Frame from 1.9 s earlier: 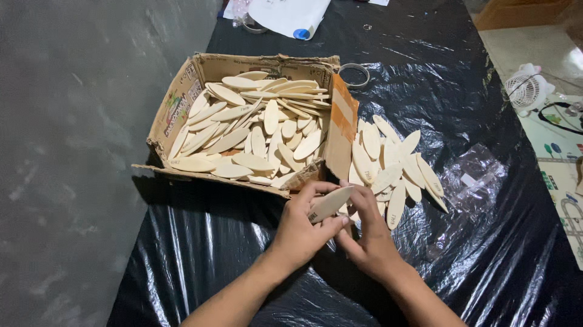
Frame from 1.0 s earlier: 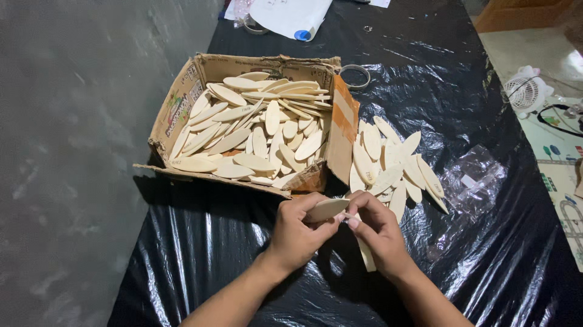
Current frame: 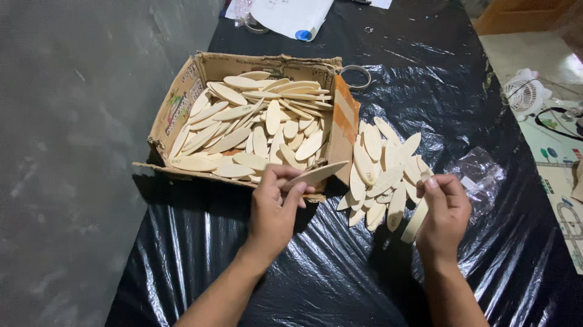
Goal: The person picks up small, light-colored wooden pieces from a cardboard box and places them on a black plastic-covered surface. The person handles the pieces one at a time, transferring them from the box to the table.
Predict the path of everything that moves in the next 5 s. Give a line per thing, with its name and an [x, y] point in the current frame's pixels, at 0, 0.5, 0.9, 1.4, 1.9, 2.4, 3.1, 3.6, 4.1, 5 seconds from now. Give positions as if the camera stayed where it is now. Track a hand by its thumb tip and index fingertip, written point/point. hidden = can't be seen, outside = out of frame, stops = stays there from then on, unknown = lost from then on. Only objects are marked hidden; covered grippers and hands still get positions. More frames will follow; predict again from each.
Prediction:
oval wooden piece: [315, 175] [343, 204] [341, 211] [343, 215] [348, 214] [351, 216] [348, 218] [347, 221] [348, 205] [350, 211]
roll of cream-colored tape: [415, 219] [368, 249] [362, 244] [363, 245] hidden hidden hidden hidden hidden hidden
left hand: [304, 185]/[300, 176] [333, 205]/[340, 192] [351, 218]/[353, 208] [355, 218]/[355, 210] [345, 214]/[345, 216] [346, 218]/[344, 222] [353, 218]/[350, 221] [353, 226]/[348, 219] [342, 206]/[338, 208] [347, 215]/[344, 216]
right hand: [429, 180]/[425, 188] [367, 219]/[365, 228] [359, 213]/[359, 221] [356, 213]/[358, 224] [353, 219]/[358, 222] [355, 219]/[362, 228] [354, 224]/[357, 211] [354, 226]/[357, 211] [362, 233]/[362, 229] [356, 212]/[359, 219]

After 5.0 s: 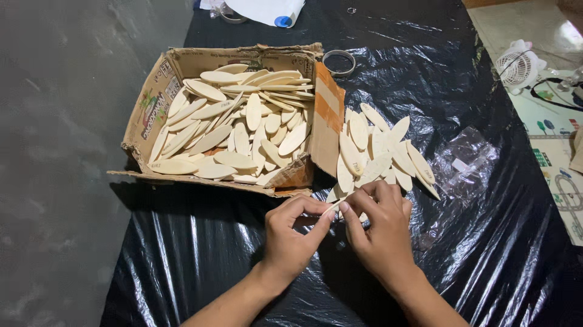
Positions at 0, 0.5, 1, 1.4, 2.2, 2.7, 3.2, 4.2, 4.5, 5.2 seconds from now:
oval wooden piece: [335, 205] [327, 209] [325, 212] [320, 201] [325, 207] [325, 209] [316, 209] [318, 203] [317, 210] [317, 214]
roll of cream-colored tape: hidden hidden hidden [347, 217] [353, 226] [357, 219] [359, 214] [350, 213] [364, 234] [366, 233]
left hand: [331, 210]/[329, 212] [338, 217]/[327, 207] [337, 217]/[329, 206] [315, 199]/[312, 199] [324, 206]/[318, 209] [325, 207]/[320, 210] [331, 210]/[319, 204] [322, 203]/[317, 201] [325, 208]/[322, 208] [326, 210]/[323, 211]
right hand: [342, 206]/[347, 213] [341, 217]/[344, 207] [339, 218]/[344, 215] [331, 226]/[343, 200] [343, 198]/[344, 204] [341, 201]/[346, 201] [335, 214]/[344, 211] [335, 217]/[347, 194] [343, 214]/[332, 196] [341, 212]/[339, 217]

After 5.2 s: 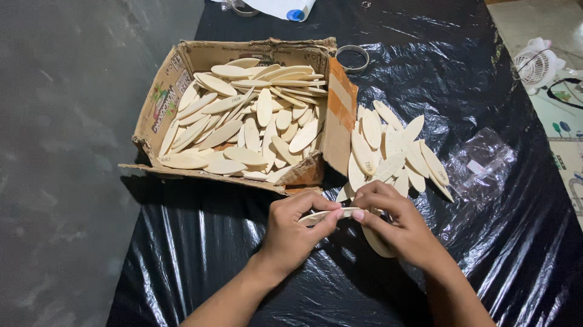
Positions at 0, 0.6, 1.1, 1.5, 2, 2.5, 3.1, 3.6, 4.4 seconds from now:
roll of cream-colored tape: [379, 235] [380, 235] [375, 233] [367, 226] [357, 217] [367, 229] [371, 231] hidden hidden
left hand: [339, 211]/[336, 211] [339, 212]/[335, 211] [338, 213]/[335, 214] [341, 224]/[335, 226] [335, 211]/[328, 214] [335, 213]/[326, 215] [340, 214]/[333, 216] [344, 216]/[334, 219] [342, 220]/[337, 221]
right hand: [354, 213]/[350, 218] [354, 216]/[347, 214] [351, 217]/[350, 221] [340, 226]/[347, 221] [345, 218]/[340, 203] [346, 216]/[344, 223] [350, 214]/[347, 227] [351, 214]/[347, 225] [346, 222]/[346, 224]

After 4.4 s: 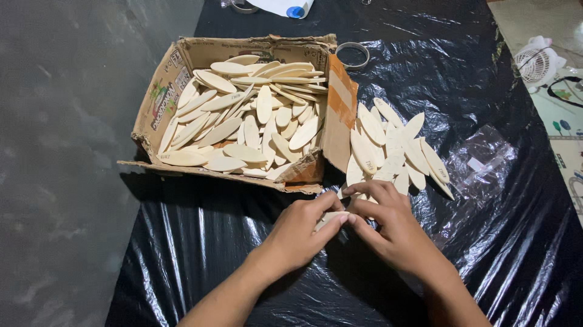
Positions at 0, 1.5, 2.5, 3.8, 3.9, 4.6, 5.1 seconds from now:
oval wooden piece: [330, 217] [323, 215] [316, 209] [328, 208] [329, 208] [339, 213] [344, 213]
roll of cream-colored tape: hidden hidden [345, 236] [360, 245] [361, 245] [359, 240] [359, 236]
left hand: [343, 217]/[338, 218] [344, 208]/[339, 216] [338, 210]/[337, 210] [348, 209]/[350, 202] [349, 210]/[350, 202] [351, 217]/[354, 205] [350, 212]/[351, 210]
right hand: [347, 220]/[347, 221] [346, 210]/[354, 217] [340, 217]/[345, 212] [355, 213]/[351, 222] [355, 212]/[353, 222] [357, 213]/[356, 218] [350, 226]/[361, 223]

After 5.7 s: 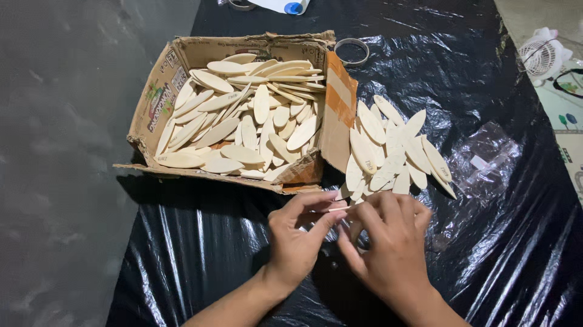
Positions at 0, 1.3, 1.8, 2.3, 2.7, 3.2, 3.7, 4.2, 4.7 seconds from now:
roll of cream-colored tape: [356, 234] [374, 243] [371, 242] [366, 239] [360, 238] [356, 226] [374, 237] [371, 223] [369, 221]
left hand: [342, 212]/[336, 194] [338, 209]/[329, 207] [335, 208]/[327, 205] [336, 206]/[331, 198] [340, 211]/[323, 195] [340, 209]/[334, 209] stops
right hand: [340, 226]/[358, 224] [351, 210]/[346, 209] [351, 212]/[352, 215] [351, 211]/[353, 218] [347, 218]/[353, 223] [338, 230]/[353, 211] [356, 215]/[346, 194] [355, 212]/[346, 198] [352, 211]/[346, 195]

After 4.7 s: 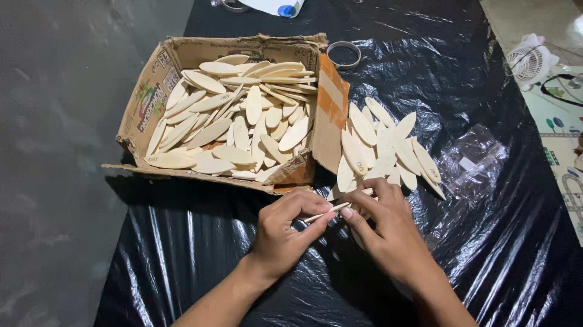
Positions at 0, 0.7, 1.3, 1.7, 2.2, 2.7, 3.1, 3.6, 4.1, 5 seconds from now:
oval wooden piece: [328, 212] [321, 213] [321, 214] [321, 214] [321, 214] [315, 217] [321, 211] [324, 211] [325, 211] [318, 223]
roll of cream-colored tape: [361, 223] [359, 223] [359, 227] [359, 227] [358, 227] [358, 218] [349, 217] [363, 219] [364, 218] hidden
left hand: [334, 213]/[324, 214] [334, 213]/[328, 210] [334, 212]/[330, 211] [332, 212]/[329, 212] [334, 213]/[331, 211] [329, 218]/[323, 217] [317, 214]/[317, 212] [319, 210]/[315, 214] [323, 213]/[315, 214] [323, 220]/[325, 231]
right hand: [344, 212]/[338, 197] [341, 216]/[344, 209] [342, 215]/[342, 215] [341, 216]/[337, 213] [341, 214]/[338, 211] [335, 218]/[345, 210] [336, 225]/[347, 182] [343, 214]/[338, 204] [344, 214]/[340, 207] [335, 226]/[339, 231]

